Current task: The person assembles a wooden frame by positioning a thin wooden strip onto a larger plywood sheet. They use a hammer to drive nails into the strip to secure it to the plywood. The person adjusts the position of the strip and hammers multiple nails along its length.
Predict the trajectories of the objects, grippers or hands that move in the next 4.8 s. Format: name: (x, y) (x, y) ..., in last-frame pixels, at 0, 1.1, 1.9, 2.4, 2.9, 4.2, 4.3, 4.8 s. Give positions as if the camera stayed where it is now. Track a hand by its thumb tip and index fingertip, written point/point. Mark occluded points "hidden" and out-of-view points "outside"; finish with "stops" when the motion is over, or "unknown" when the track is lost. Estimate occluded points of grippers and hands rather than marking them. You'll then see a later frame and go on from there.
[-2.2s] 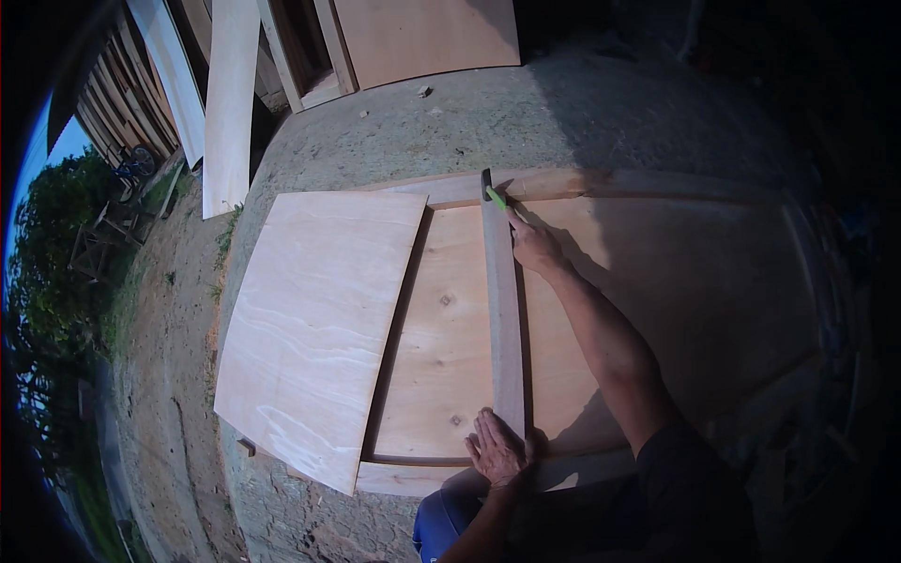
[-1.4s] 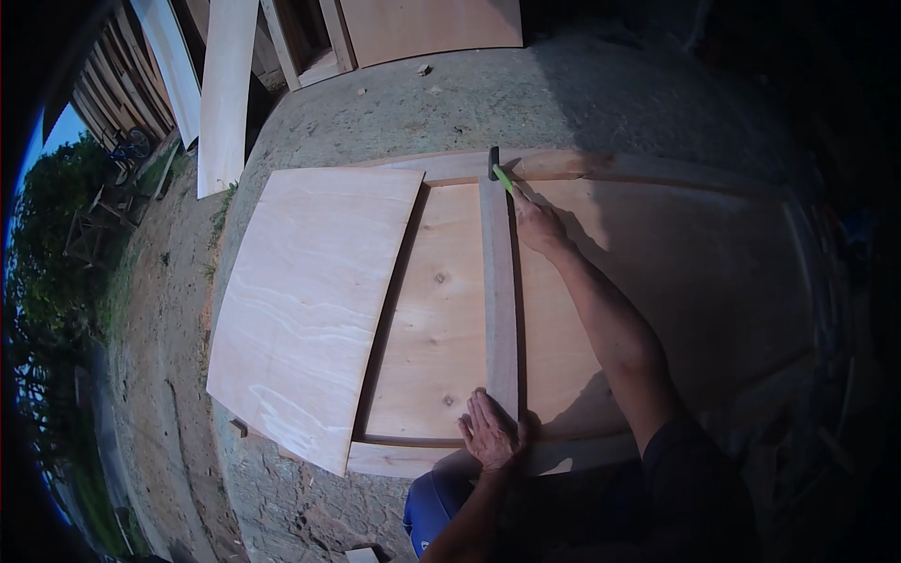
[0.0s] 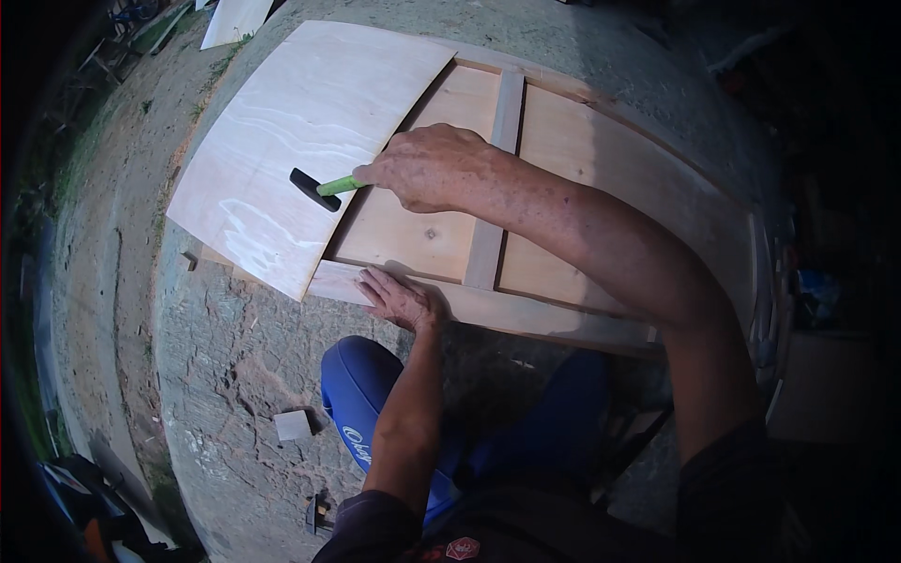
hammer with green handle: (335, 186) (453, 265) (492, 298) (496, 289) (490, 292) (544, 281) (542, 256) (544, 141)
right hand: (417, 199)/(393, 189) (484, 258)/(479, 253) (520, 337)/(512, 304) (521, 331)/(519, 302) (517, 334)/(510, 306) (543, 317)/(542, 305) (543, 294)/(543, 279) (549, 146)/(545, 140)

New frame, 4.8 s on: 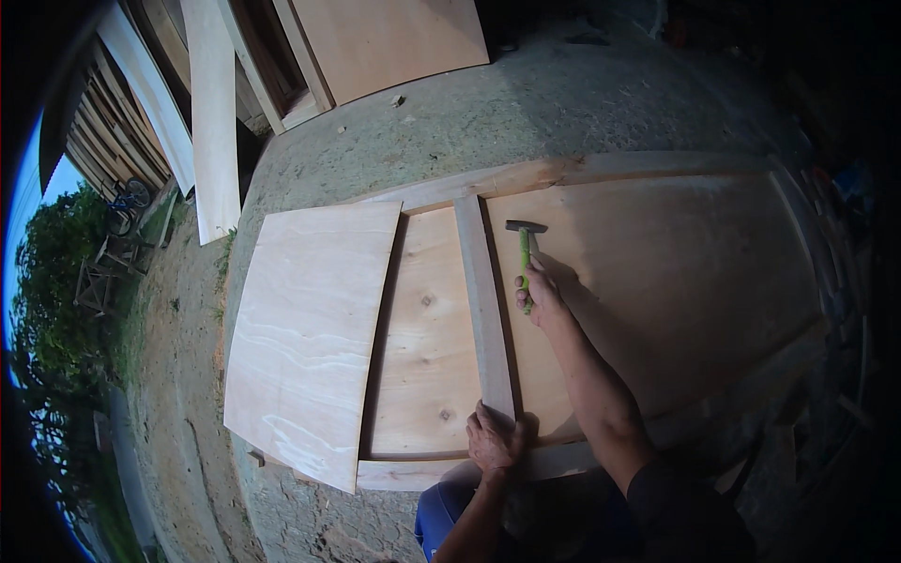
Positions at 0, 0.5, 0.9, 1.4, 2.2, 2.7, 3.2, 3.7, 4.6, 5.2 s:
hammer with green handle: (525, 251) (497, 240) (506, 236) (551, 441) (521, 466) (588, 434) stops
wooden two-compartment nail box: hidden hidden hidden hidden hidden (800, 447) (800, 447) (797, 457) (735, 534) (735, 533)
left hand: (528, 419)/(478, 404) (526, 421)/(474, 405) (522, 418)/(473, 404) (482, 422)/(472, 403) (488, 439)/(464, 402) (470, 433)/(438, 397) (452, 435)/(436, 409) (501, 440)/(484, 415) (509, 413)/(493, 401) (500, 411)/(485, 403)
right hand: (527, 262)/(522, 255) (503, 248)/(504, 235) (505, 262)/(509, 244) (572, 464)/(568, 436) (554, 482)/(542, 462) (559, 454)/(569, 429) (740, 430)/(748, 416) (774, 452)/(778, 446) (722, 508)/(724, 495) (717, 496)/(719, 492)

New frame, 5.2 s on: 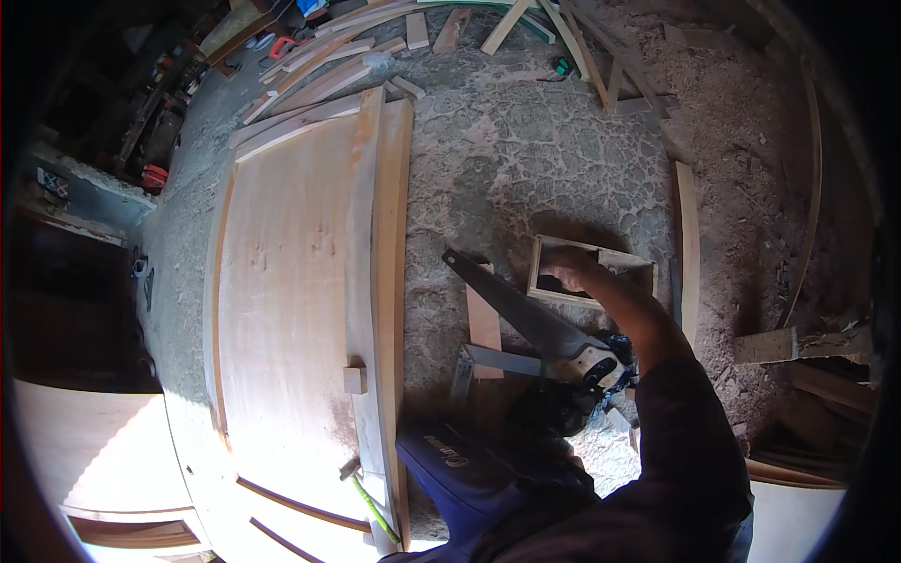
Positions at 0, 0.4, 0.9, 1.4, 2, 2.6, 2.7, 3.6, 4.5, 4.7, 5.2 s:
hammer with green handle: (366, 497) (366, 497) (366, 497) (366, 497) (366, 497) (366, 497) (366, 497) (366, 497) (372, 501) (378, 479) (363, 486)
small metal nails: hidden hidden (568, 272) (575, 269) hidden hidden hidden (394, 499) (369, 533) hidden hidden
left hand: (375, 508)/(376, 508) (374, 512)/(375, 512) (375, 509)/(377, 508) (372, 510)/(374, 510) (366, 514)/(369, 515) (365, 519)/(368, 519) (365, 520)/(368, 520) (361, 503)/(369, 472) (375, 532)/(377, 531) (374, 524)/(373, 519) (374, 520)/(377, 514)
right hand: (550, 273)/(547, 268) (559, 275)/(554, 274) (555, 267)/(560, 267) (571, 258)/(572, 260) (554, 272)/(544, 262) (558, 265)/(556, 267) (563, 264)/(560, 267) (408, 506)/(397, 499) (374, 516)/(364, 506) (389, 501)/(376, 491) (378, 499)/(371, 488)

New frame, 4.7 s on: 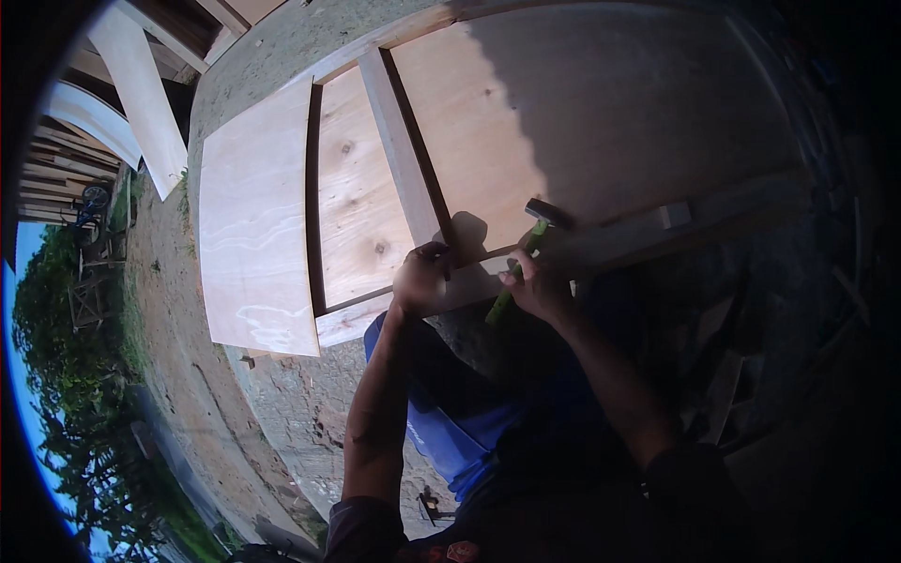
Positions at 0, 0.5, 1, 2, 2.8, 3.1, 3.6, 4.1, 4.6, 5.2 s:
hammer with green handle: (529, 248) (523, 235) (503, 232) (504, 246) (498, 249) (495, 247) (496, 219) (489, 242) (486, 253) (525, 165)
left hand: (450, 260)/(454, 255) (448, 254)/(452, 253) (449, 254)/(453, 253) (449, 256)/(453, 251) (450, 256)/(456, 253) (454, 257)/(455, 252) (450, 262)/(439, 247) (452, 259)/(437, 250) (442, 272)/(421, 275) (444, 276)/(422, 278)
right hand: (510, 273)/(514, 252) (531, 268)/(528, 248) (516, 267)/(512, 234) (519, 274)/(514, 245) (520, 273)/(512, 246) (518, 275)/(510, 246) (523, 242)/(512, 221) (514, 247)/(501, 223) (518, 280)/(502, 245) (532, 202)/(529, 179)

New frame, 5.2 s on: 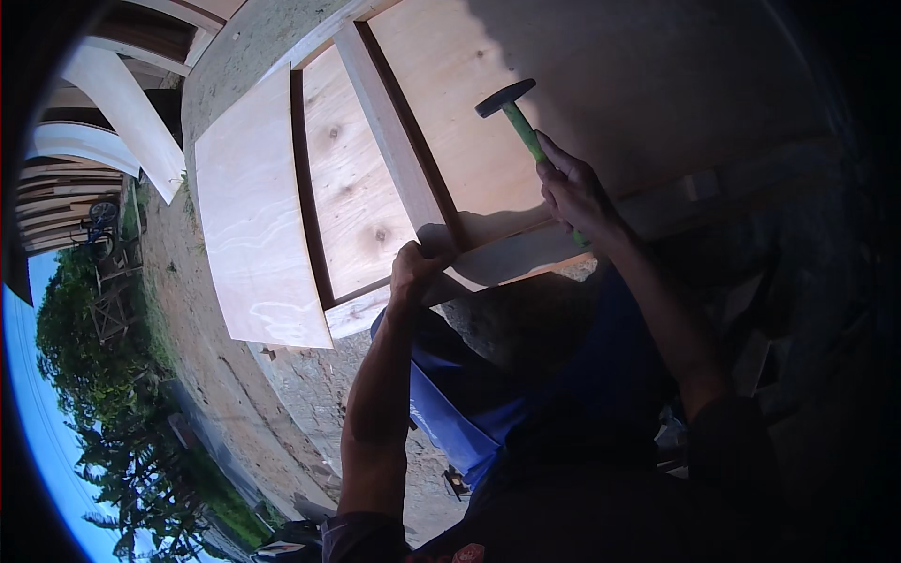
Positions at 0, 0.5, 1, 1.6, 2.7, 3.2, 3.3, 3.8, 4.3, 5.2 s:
hammer with green handle: (525, 134) (488, 220) (578, 90) (532, 103) (496, 241) (497, 170) (494, 170) (457, 234) (418, 200) (397, 230)
small metal nails: hidden hidden hidden hidden hidden hidden hidden (447, 258) (421, 271) (432, 249)
left hand: (450, 258)/(429, 261) (448, 259)/(428, 259) (453, 257)/(432, 259) (451, 259)/(431, 258) (452, 257)/(431, 258) (452, 256)/(433, 263) (452, 252)/(433, 262) (446, 248)/(495, 245) (426, 260)/(439, 258) (439, 241)/(449, 237)
right hand: (536, 177)/(531, 149) (524, 207)/(509, 175) (534, 193)/(526, 159) (540, 175)/(535, 143) (527, 218)/(516, 184) (525, 214)/(509, 179) (523, 212)/(505, 177) (500, 286)/(500, 283) (435, 247)/(443, 245) (430, 223)/(405, 214)

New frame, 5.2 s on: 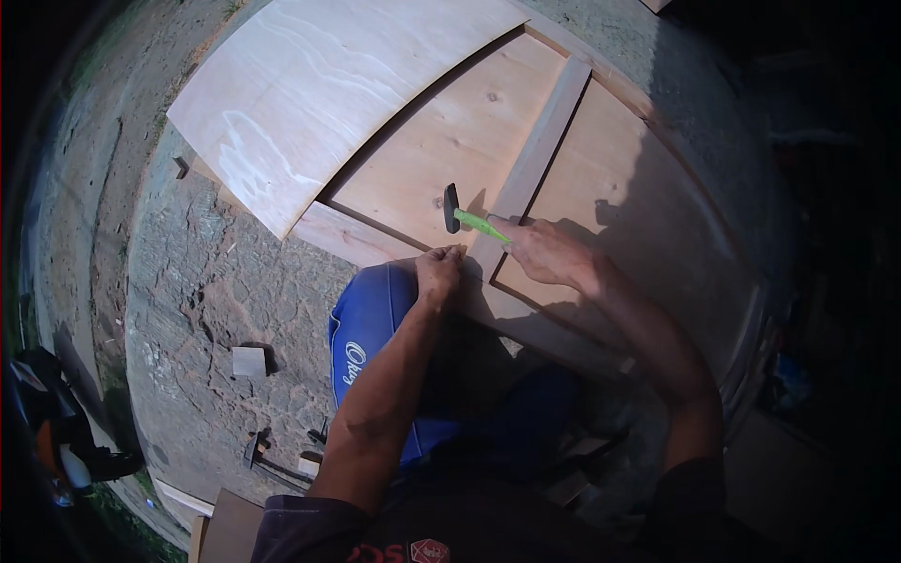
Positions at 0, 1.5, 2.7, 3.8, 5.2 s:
hammer with green handle: (479, 224) (480, 229) (511, 122) (477, 231) (509, 182)
left hand: (457, 248)/(464, 253) (472, 272)/(468, 249) (390, 211)/(390, 207) (393, 214)/(391, 204) (385, 211)/(386, 208)
right hand: (515, 251)/(495, 221) (513, 234)/(494, 209) (519, 186)/(510, 146) (515, 246)/(495, 215) (519, 258)/(506, 226)

